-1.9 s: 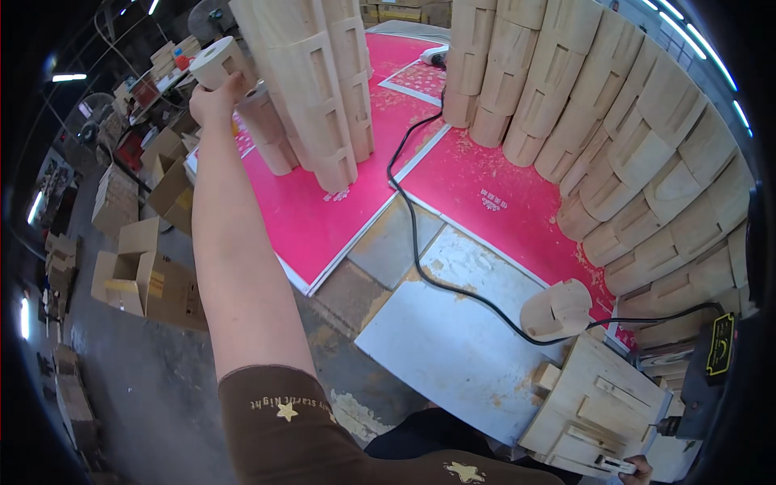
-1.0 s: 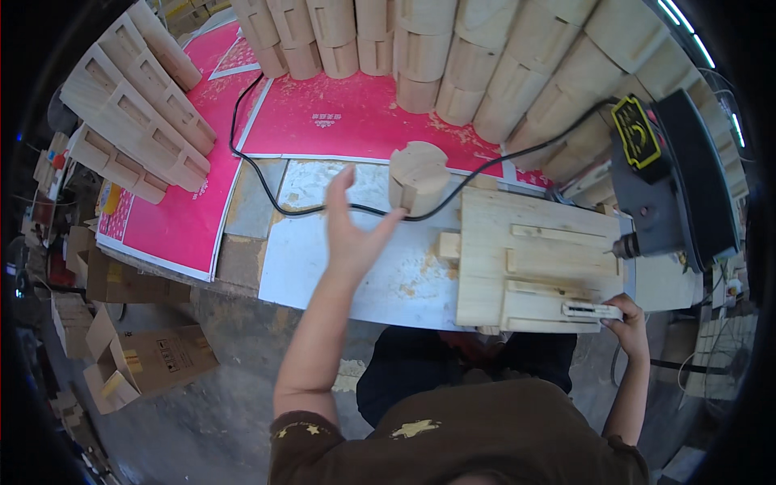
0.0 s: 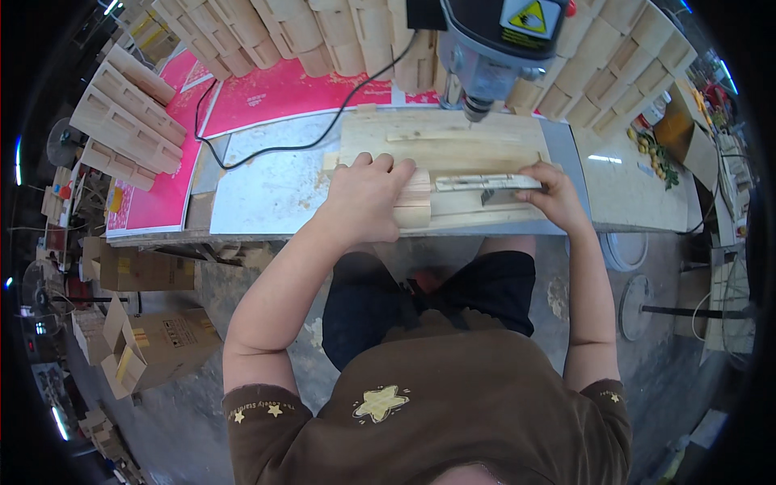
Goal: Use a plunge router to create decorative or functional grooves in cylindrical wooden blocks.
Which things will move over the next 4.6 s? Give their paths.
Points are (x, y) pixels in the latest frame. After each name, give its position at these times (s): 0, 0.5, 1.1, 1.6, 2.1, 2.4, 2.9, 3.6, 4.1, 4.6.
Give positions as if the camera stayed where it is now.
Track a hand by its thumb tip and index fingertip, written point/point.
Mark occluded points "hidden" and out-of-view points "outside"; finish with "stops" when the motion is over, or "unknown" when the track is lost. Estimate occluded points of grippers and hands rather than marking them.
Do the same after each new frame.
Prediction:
grooved wooden cylinder block: (398, 199) (409, 201) (459, 187) (445, 150) (448, 151) (445, 151) (445, 150) (469, 150) stops
wooden jig with guide arm: (475, 199) (483, 202) (490, 193) (479, 155) (483, 158) (480, 158) (480, 158) (502, 157) stops
drill press feed lever with red knob: (564, 17) (564, 17) (564, 17) (564, 17) (566, 16) (563, 88) (541, 102) (568, 59) (539, 109) (563, 13)
left hand: (384, 223)/(405, 167) (403, 226)/(413, 173) (442, 222)/(424, 179) (422, 186)/(414, 151) (423, 185)/(420, 155) (419, 185)/(415, 157) (422, 185)/(415, 157) (442, 183)/(439, 154) (445, 182)/(440, 159) (452, 181)/(446, 159)
right hand: (518, 196)/(516, 178) (521, 195)/(519, 175) (520, 193)/(527, 168) (505, 157)/(514, 128) outside (572, 85)/(574, 86) (534, 134)/(532, 112) (573, 26)/(573, 41) (527, 138)/(525, 132) outside

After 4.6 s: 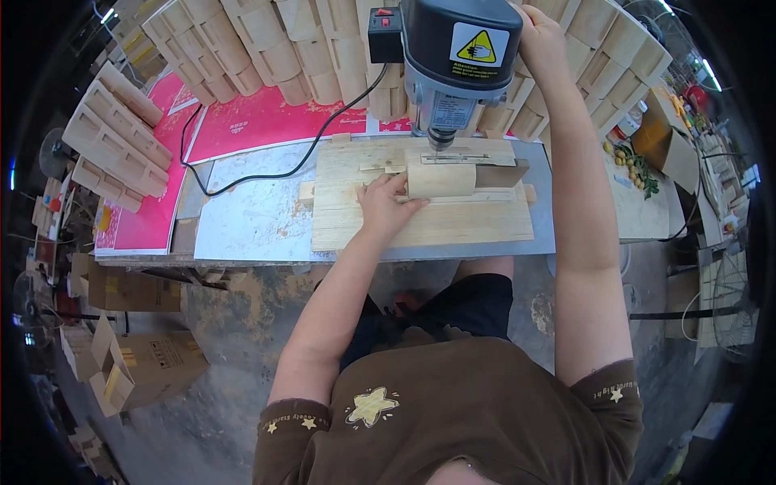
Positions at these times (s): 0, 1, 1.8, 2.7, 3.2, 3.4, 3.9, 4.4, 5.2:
grooved wooden cylinder block: (440, 173) (364, 223) (437, 205) (413, 175) (411, 177) (413, 176) (435, 173) stops
wooden jig with guide arm: (473, 178) (439, 223) (465, 213) (449, 180) (447, 180) (449, 180) (468, 178) stops
drill press feed lever with red knob: (518, 30) hidden hidden (519, 55) (506, 123) (501, 127) (511, 53) (510, 112) (516, 72)
left hand: (421, 204)/(414, 183) (338, 208)/(335, 227) (416, 246)/(403, 208) (391, 209)/(387, 179) (388, 210)/(384, 178) (389, 210)/(385, 179) (410, 204)/(403, 184) stops
right hand: (512, 5)/(507, 14) (482, 209)/(482, 192) (490, 206)/(494, 183) (508, 1)/(506, 17) (506, 149)/(501, 142) (490, 157)/(486, 149) (502, 2)/(506, 16) (519, 129)/(514, 136) (530, 37)/(525, 42)

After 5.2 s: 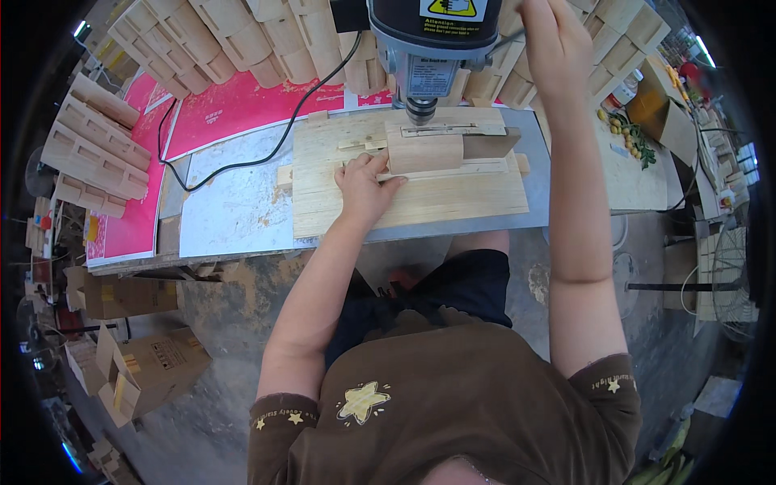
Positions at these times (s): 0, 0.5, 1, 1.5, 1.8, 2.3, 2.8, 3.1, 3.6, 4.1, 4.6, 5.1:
grooved wooden cylinder block: (424, 147) (428, 146) (312, 209) (359, 210) (414, 199) (424, 145) (404, 149) (403, 150) (400, 150) (425, 147) stops
wooden jig with guide arm: (462, 150) (464, 151) (439, 203) (428, 209) (443, 204) (458, 150) (442, 152) (442, 153) (439, 153) (462, 150) stops
drill press feed lever with red knob: (512, 38) hidden hidden hidden hidden (527, 1) (534, 2) (528, 28) (496, 93) (515, 21) (509, 80) (497, 98)
left hand: (400, 180)/(393, 158) (410, 178)/(395, 156) (295, 213)/(283, 209) (329, 197)/(329, 214) (395, 232)/(376, 203) (400, 184)/(388, 145) (379, 188)/(371, 155) (379, 188)/(371, 156) (378, 189)/(370, 160) (395, 185)/(388, 155) (400, 185)/(393, 153) (401, 185)/(397, 153)
right hand: outside/(521, 5) (478, 141)/(482, 128) (490, 191)/(488, 172) (477, 194)/(473, 174) (477, 195)/(477, 172) (479, 144)/(482, 120) outside outside/(535, 2) (484, 127)/(480, 114) outside (521, 90)/(517, 100) (495, 134)/(490, 128)

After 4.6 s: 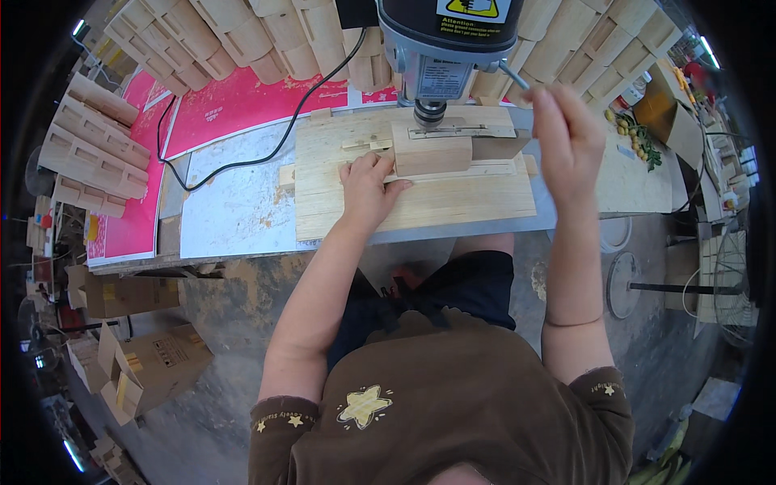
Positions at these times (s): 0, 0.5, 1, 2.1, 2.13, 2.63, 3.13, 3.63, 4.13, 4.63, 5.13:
grooved wooden cylinder block: (432, 148) (435, 148) (433, 147) (198, 216) (199, 215) (143, 222) (83, 251) (40, 211) (43, 188) (45, 184) (45, 178)
wooden jig with guide arm: (469, 152) (471, 152) (470, 151) (427, 181) (428, 180) (445, 190) (448, 190) (460, 198) (473, 212) (468, 220) (436, 215)
drill press feed lever with red knob: (519, 80) (506, 98) (516, 22) hidden hidden hidden hidden hidden hidden hidden hidden
left hand: (405, 185)/(398, 153) (406, 185)/(401, 153) (418, 178)/(404, 153) (219, 221)/(189, 210) (222, 223)/(193, 213) (173, 227)/(153, 229) (99, 247)/(89, 257) (52, 206)/(46, 223) (55, 181)/(46, 204) (57, 181)/(49, 196) (126, 112)/(103, 114)
right hand: (535, 94)/(530, 103) (505, 137)/(500, 130) outside (481, 178)/(480, 153) (482, 178)/(480, 153) (496, 187)/(492, 162) (503, 192)/(499, 166) (511, 201)/(508, 173) (520, 215)/(514, 192) (515, 223)/(511, 200) (485, 223)/(484, 193)

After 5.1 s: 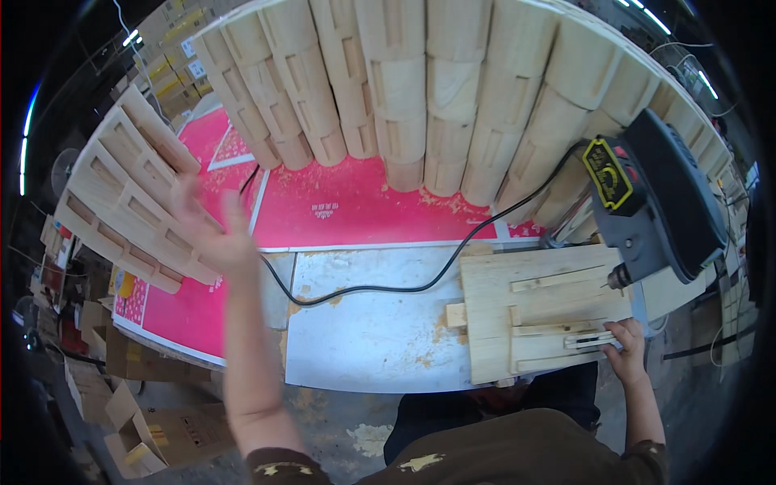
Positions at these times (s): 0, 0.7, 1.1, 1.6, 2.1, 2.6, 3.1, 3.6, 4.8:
wooden jig with guide arm: (565, 347) (559, 348) (556, 355) (555, 351) (555, 347) (554, 346) (554, 345) (554, 343) (580, 337)
stack of grooved wooden cylinders: (401, 121) (387, 127) (381, 123) (384, 143) (393, 176) (393, 205) (388, 207) (436, 246) (436, 246)
grooved wooden cylinder block: (392, 24) (359, 25) (354, 37) (352, 42) (350, 53) (348, 68) (344, 87) (390, 86) (565, 363)
left hand: (224, 193)/(183, 180) (401, 169)/(362, 141) (411, 170)/(366, 145) (417, 186)/(374, 169) (432, 222)/(382, 205) (437, 251)/(387, 236) (432, 259)/(382, 242) (460, 132)/(281, 114) (539, 382)/(544, 318)
right hand: (603, 349)/(608, 327) (594, 351)/(601, 329) (592, 358)/(598, 335) (594, 355)/(598, 332) (593, 349)/(598, 325) (592, 345)/(599, 321) (589, 344)/(596, 321) (585, 339)/(593, 318) (607, 322)/(610, 302)

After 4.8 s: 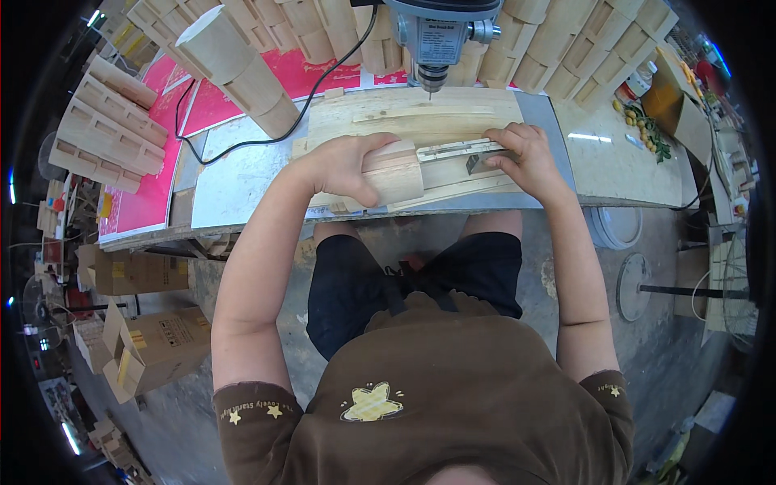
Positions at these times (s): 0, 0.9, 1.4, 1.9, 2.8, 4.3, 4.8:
wooden jig with guide arm: (451, 173) (464, 143) (452, 129) (454, 129) (450, 131) (476, 127) (452, 145)
drill press feed lever with red knob: outside outside outside outside (513, 56) outside hidden
grooved wooden cylinder block: (386, 173) (432, 140) (419, 125) (418, 126) (414, 129) (440, 122) (414, 140)
left hand: (371, 202)/(392, 142) (415, 183)/(391, 138) (394, 161)/(384, 131) (391, 161)/(381, 133) (393, 161)/(383, 133) (422, 152)/(410, 127) (393, 167)/(383, 147)
right hand: (491, 161)/(489, 135) (500, 143)/(514, 115) (491, 127)/(500, 97) outside (519, 68)/(515, 72) outside (484, 132)/(492, 121)

